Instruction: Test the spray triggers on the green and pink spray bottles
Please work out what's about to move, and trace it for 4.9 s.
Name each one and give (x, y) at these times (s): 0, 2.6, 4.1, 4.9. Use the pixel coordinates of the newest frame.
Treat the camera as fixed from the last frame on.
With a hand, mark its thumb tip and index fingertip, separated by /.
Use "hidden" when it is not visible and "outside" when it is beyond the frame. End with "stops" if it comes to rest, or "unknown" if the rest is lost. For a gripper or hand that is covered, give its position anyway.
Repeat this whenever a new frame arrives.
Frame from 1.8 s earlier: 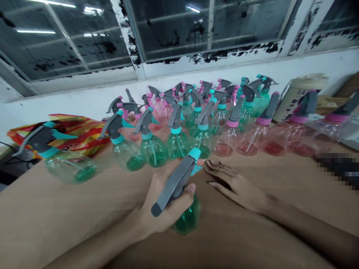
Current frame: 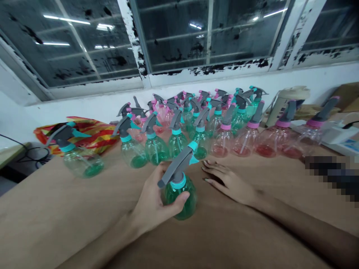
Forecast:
green spray bottle with grey head: (179, 188) (105, 150) stops
green spray bottle with grey head: (131, 146) (122, 172) hidden (187, 174)
left hand: (185, 190)/(182, 169) (128, 165)/(119, 163) unknown
right hand: (209, 182)/(202, 168) (247, 200)/(243, 192) (217, 188)/(208, 175) (220, 190)/(211, 174)

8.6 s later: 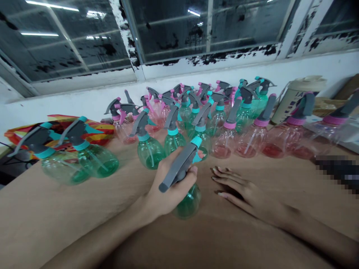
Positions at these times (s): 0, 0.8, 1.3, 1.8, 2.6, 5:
green spray bottle with grey head: (185, 188) (184, 185) (141, 183) (122, 153) (121, 148) (121, 148)
green spray bottle with grey head: (148, 145) (148, 145) (148, 145) (148, 145) (148, 145) (173, 191)
left hand: (195, 167)/(197, 168) (197, 169)/(187, 152) (144, 175)/(139, 168) (122, 148)/(116, 143) unknown

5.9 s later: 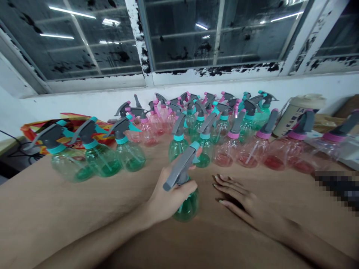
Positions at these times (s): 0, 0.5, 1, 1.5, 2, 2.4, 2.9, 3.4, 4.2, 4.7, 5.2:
green spray bottle with grey head: (185, 192) (185, 192) (185, 192) (185, 192) (184, 192) (183, 191) (183, 192) (184, 190) (182, 191) (182, 188) (174, 190)
left hand: (194, 182)/(206, 175) (198, 181)/(200, 167) (194, 178)/(196, 187) (195, 178)/(204, 160) (192, 177)/(192, 186) (191, 177)/(200, 172) (190, 179)/(198, 173) (192, 177)/(199, 176) (194, 173)/(200, 164) (202, 178)/(190, 154) (182, 184)/(177, 172)

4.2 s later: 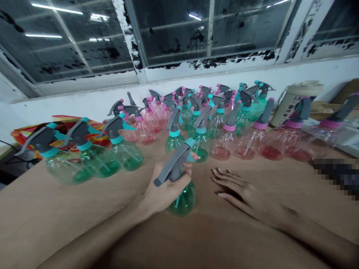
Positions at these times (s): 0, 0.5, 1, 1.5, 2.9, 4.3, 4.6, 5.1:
green spray bottle with grey head: (179, 187) (179, 185) (171, 187) (148, 152) (150, 144) stops
green spray bottle with grey head: (174, 139) (174, 139) (174, 139) (174, 139) (172, 153) (209, 199) (209, 198) (210, 195)
left hand: (190, 169)/(195, 159) (197, 173)/(186, 150) (178, 180)/(173, 168) (152, 144)/(146, 146) (136, 215)/(136, 184) (212, 177)/(212, 180) (215, 176)/(219, 170) (212, 178)/(216, 173)
right hand: (224, 197)/(213, 179) (222, 197)/(212, 179) (223, 197)/(212, 180) (222, 198)/(212, 181) (164, 157)/(184, 143) (225, 195)/(217, 175) (225, 194)/(217, 174) (230, 192)/(220, 170)

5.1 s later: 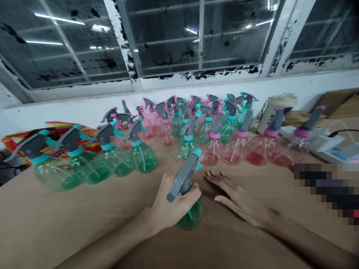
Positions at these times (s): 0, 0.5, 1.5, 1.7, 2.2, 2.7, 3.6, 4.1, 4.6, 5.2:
left hand: (194, 184)/(197, 180) (195, 185)/(200, 176) (190, 186)/(197, 176) (194, 182)/(198, 178) (192, 186)/(199, 178) (192, 187)/(200, 172) (194, 186)/(201, 179) (195, 187)/(199, 176) unknown

